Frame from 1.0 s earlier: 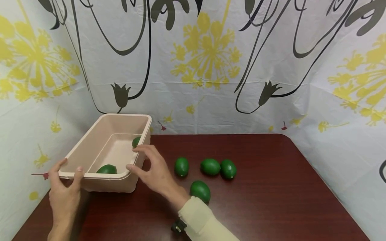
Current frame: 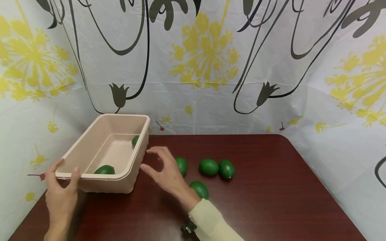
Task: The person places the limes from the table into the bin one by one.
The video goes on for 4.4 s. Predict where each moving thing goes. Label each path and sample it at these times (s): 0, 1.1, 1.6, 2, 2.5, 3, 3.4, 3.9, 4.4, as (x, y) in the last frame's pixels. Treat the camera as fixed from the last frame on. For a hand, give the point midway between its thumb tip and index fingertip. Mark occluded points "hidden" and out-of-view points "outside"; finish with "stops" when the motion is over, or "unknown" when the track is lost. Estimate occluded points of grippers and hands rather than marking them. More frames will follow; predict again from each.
right hand: (147, 159) (164, 158) (169, 160) (172, 160) (174, 164) (177, 167) (179, 167) (177, 163) (177, 159)

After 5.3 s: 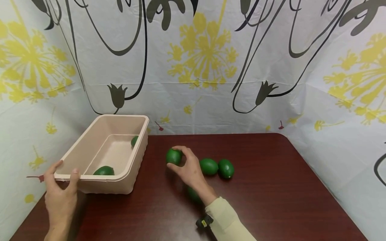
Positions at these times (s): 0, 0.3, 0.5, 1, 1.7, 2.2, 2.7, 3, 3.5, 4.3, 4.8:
green lime: (174, 157) (172, 156) (170, 156) (168, 156) (163, 155) (157, 155) (152, 156) (149, 157) (142, 159) (133, 162) (130, 161)
right hand: (173, 157) (171, 157) (169, 156) (166, 156) (162, 156) (156, 155) (150, 156) (146, 157) (141, 159) (131, 163) (128, 163)

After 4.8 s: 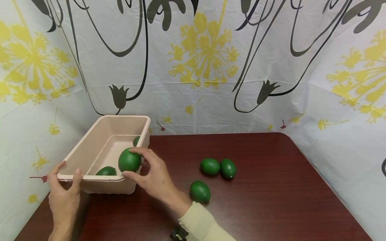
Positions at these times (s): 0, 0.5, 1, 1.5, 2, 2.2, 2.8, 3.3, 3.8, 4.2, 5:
green lime: (130, 161) (126, 160) (124, 161) (106, 171) stops
right hand: (129, 163) (126, 162) (123, 161) (123, 162) (132, 162) (138, 161) (153, 161) (162, 162) (172, 166) (180, 168) (191, 179)

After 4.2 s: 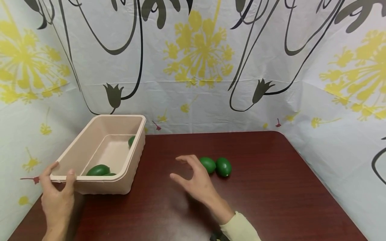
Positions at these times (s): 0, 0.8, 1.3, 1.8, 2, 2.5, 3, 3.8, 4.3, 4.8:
green lime: (196, 190) (196, 190) (195, 189) (196, 189) (196, 188) (194, 182) (192, 178) (184, 176) (181, 174) (176, 174)
right hand: (176, 167) (186, 178) (191, 184) (192, 188) (193, 186) (192, 179) (190, 175) (183, 172) (180, 171) (175, 171)

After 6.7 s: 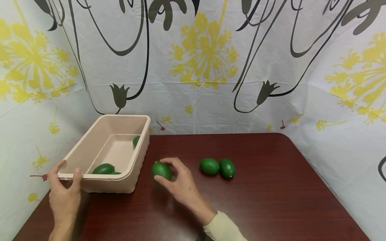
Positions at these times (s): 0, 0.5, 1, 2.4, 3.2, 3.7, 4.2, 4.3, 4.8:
green lime: (162, 171) (156, 170) (151, 170) (138, 166) (133, 160) (129, 158) (126, 156) (125, 156) (125, 167)
right hand: (159, 169) (154, 169) (149, 168) (137, 164) (133, 156) (130, 154) (126, 152) (125, 153) (131, 158)

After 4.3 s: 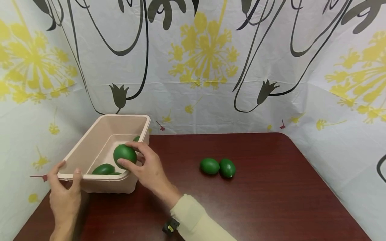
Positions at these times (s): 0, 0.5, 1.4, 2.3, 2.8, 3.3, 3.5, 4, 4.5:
green lime: (125, 156) (125, 167) stops
right hand: (125, 153) (131, 158) (156, 158) (173, 160) (183, 159) (191, 159) (192, 159) (197, 161) (203, 162)

